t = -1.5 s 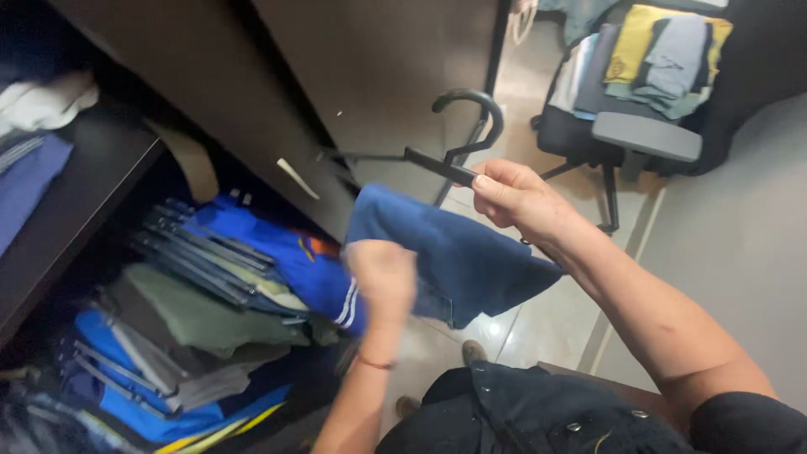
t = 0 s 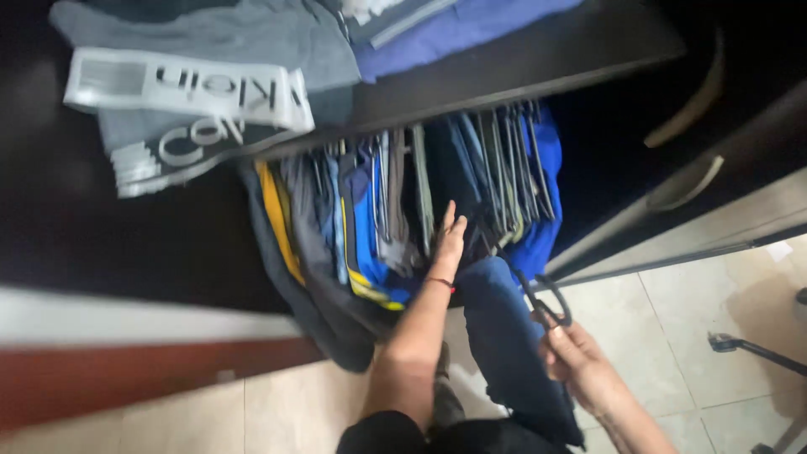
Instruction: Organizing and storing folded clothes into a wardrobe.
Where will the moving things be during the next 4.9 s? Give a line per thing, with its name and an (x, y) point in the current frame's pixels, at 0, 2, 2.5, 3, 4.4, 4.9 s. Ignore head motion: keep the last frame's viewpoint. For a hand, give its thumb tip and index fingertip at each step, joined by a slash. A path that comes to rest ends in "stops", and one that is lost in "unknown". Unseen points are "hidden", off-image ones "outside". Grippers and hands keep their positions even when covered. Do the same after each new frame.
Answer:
blue jeans on black hanger: (511, 334) (463, 199) (470, 204) stops
right hand: (554, 331)/(535, 321) (481, 184)/(487, 161) (548, 295)/(546, 272) (796, 363)/(799, 346) outside outside

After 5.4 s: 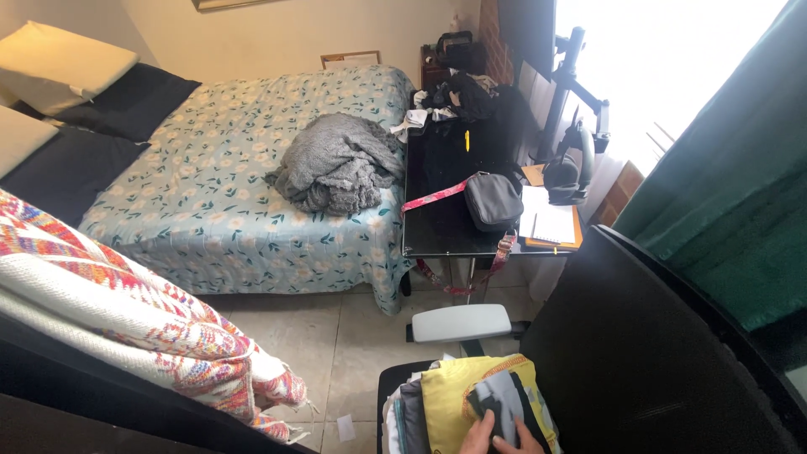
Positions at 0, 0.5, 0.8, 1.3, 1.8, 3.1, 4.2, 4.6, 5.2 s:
stack of folded black and grey underwear: (507, 406) (547, 411) (483, 419) outside hidden hidden hidden hidden hidden
left hand: (493, 401)/(502, 400) (536, 422)/(544, 415) (416, 439)/(409, 413) outside unknown
right hand: (494, 434)/(510, 412) (535, 431)/(546, 405) (507, 406)/(491, 394) outside unknown

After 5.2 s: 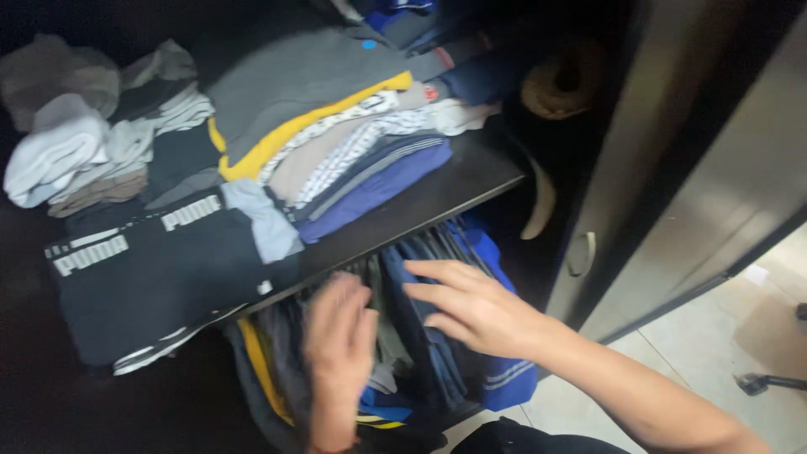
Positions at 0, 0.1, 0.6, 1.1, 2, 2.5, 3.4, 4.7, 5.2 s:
folded yellow T-shirt: outside outside outside outside outside outside outside (699, 314) (538, 366)
left hand: (370, 312)/(363, 291) (442, 319)/(443, 306) outside outside outside outside outside (634, 356)/(634, 329) (507, 428)/(468, 397)
right hand: (432, 324)/(413, 288) (502, 322)/(489, 288) outside outside outside outside outside (742, 278)/(688, 269) (557, 313)/(523, 312)

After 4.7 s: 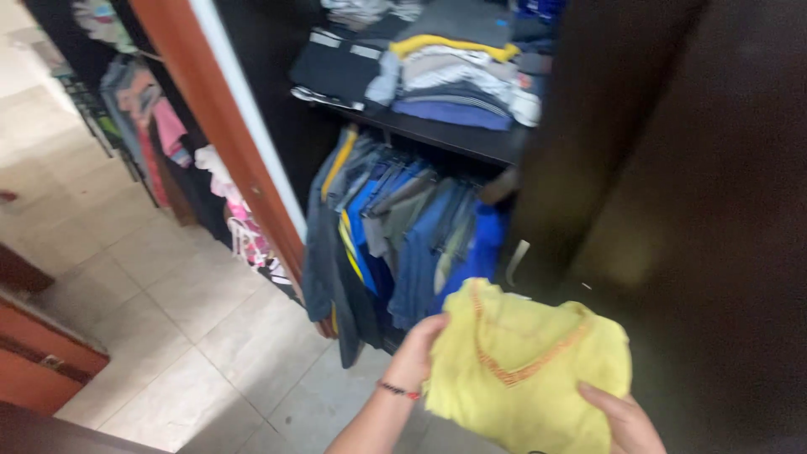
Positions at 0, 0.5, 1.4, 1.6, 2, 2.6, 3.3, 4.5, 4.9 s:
folded yellow T-shirt: (527, 368) (403, 266) (473, 4) (474, 18) (456, 17) (464, 22) stops
left hand: (448, 317)/(472, 316) (357, 267)/(364, 246) outside (423, 1)/outside outside (459, 147)/(472, 144) outside outside outside
right hand: (585, 386)/(573, 359) (448, 263)/(442, 257) outside (520, 4)/outside (506, 18)/outside (482, 170)/(487, 165) outside outside outside

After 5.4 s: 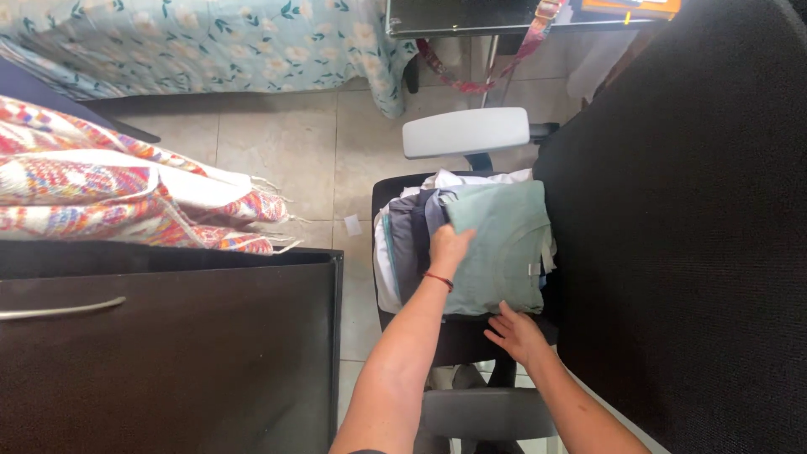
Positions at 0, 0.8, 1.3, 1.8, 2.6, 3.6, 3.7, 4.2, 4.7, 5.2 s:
folded mint green T-shirt: (494, 246) (403, 322) outside outside hidden hidden hidden hidden hidden hidden
left hand: (473, 232)/(462, 226) (339, 313)/(336, 286) outside outside unknown
right hand: (504, 302)/(502, 306) (457, 290)/(450, 259) outside outside unknown

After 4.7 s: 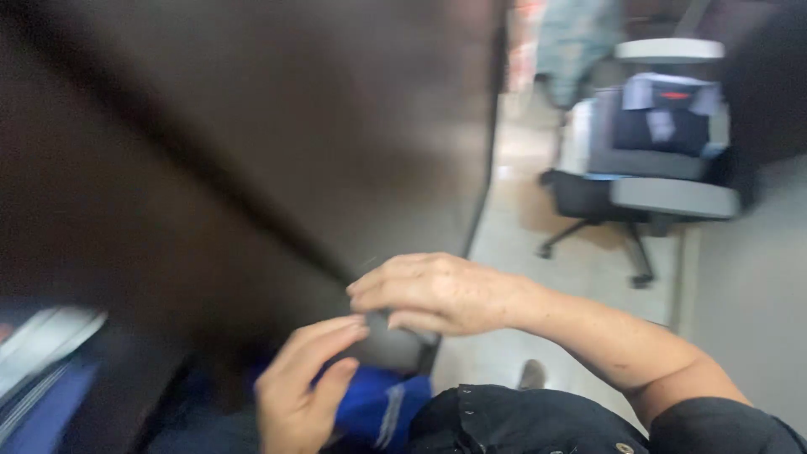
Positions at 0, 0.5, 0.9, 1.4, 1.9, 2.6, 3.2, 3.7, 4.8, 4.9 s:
folded navy polo shirt with light blue collar: (664, 116) (664, 116) (664, 116) (664, 116) (666, 145) (606, 103) (464, 266) outside outside outside
left hand: (351, 359)/(354, 333) (542, 191)/(551, 193) (574, 148)/(582, 154) (576, 129)/(583, 136) (606, 129)/(610, 136) (588, 103)/(610, 104) (455, 329)/(453, 305) outside outside unknown
right hand: (394, 333)/(359, 306) (595, 211)/(586, 198) (654, 161)/(648, 164) (670, 176)/(652, 196) (688, 149)/(674, 158) (655, 68)/(636, 82) (532, 153)/(497, 209) (435, 414)/(403, 423) outside outside

